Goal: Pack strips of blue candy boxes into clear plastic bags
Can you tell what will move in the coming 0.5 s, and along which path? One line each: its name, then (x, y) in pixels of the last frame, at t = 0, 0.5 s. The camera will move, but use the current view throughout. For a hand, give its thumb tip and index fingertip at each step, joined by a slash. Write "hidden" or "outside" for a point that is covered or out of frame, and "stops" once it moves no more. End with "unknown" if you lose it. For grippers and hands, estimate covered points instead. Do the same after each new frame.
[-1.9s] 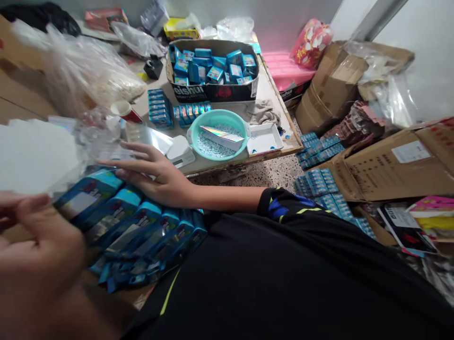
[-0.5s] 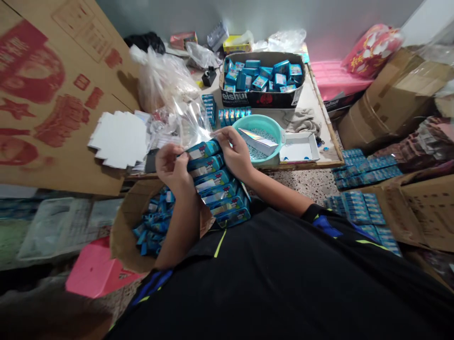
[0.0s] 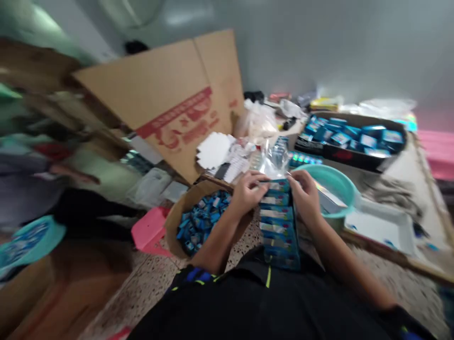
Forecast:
bagged strip of blue candy boxes: (278, 223) (262, 230)
left hand: (268, 186)/(270, 182) (249, 197)/(254, 188)
right hand: (288, 178)/(287, 180) (260, 188)/(261, 188)

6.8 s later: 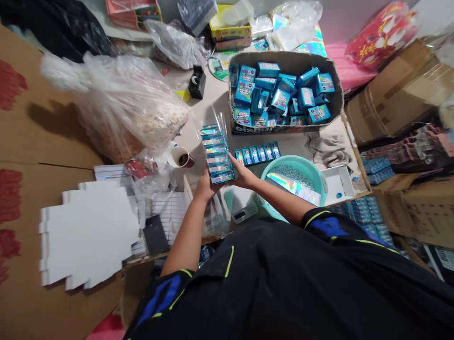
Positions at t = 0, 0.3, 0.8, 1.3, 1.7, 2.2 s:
bagged strip of blue candy boxes: (216, 154) (216, 145) (216, 137) (254, 141) stops
shallow white cardboard tray: (337, 184) (337, 184) (337, 184) (341, 175) (384, 190) (353, 196)
left hand: (225, 180)/(214, 166) (220, 174)/(210, 171) (217, 179)/(209, 162) (250, 207)/(255, 202) (387, 202)/(397, 195) (337, 205)/(344, 200)
right hand: (227, 183)/(228, 153) (229, 174)/(226, 155) (313, 175)/(311, 166) (346, 196)/(349, 194) (388, 222)/(383, 215) (384, 228)/(375, 220)

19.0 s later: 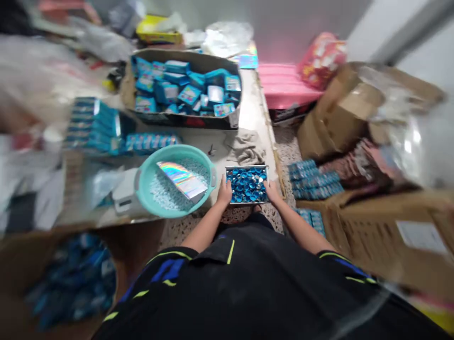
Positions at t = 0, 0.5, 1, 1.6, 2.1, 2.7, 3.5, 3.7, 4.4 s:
holographic folded card scoop: (183, 180) (183, 180) (182, 188) (166, 191) (157, 194) (85, 217) hidden hidden hidden
empty clear plastic bag: hidden hidden hidden hidden (85, 195) outside (4, 265) (12, 252) outside
left hand: (230, 180)/(225, 174) (230, 214)/(228, 209) unknown
right hand: (265, 181)/(262, 183) (264, 177)/(266, 180) (192, 203)/(186, 183) (181, 193)/(185, 186) (171, 188)/(171, 184) (14, 232)/(44, 204) outside (3, 240)/(26, 221) (18, 233)/(57, 216)

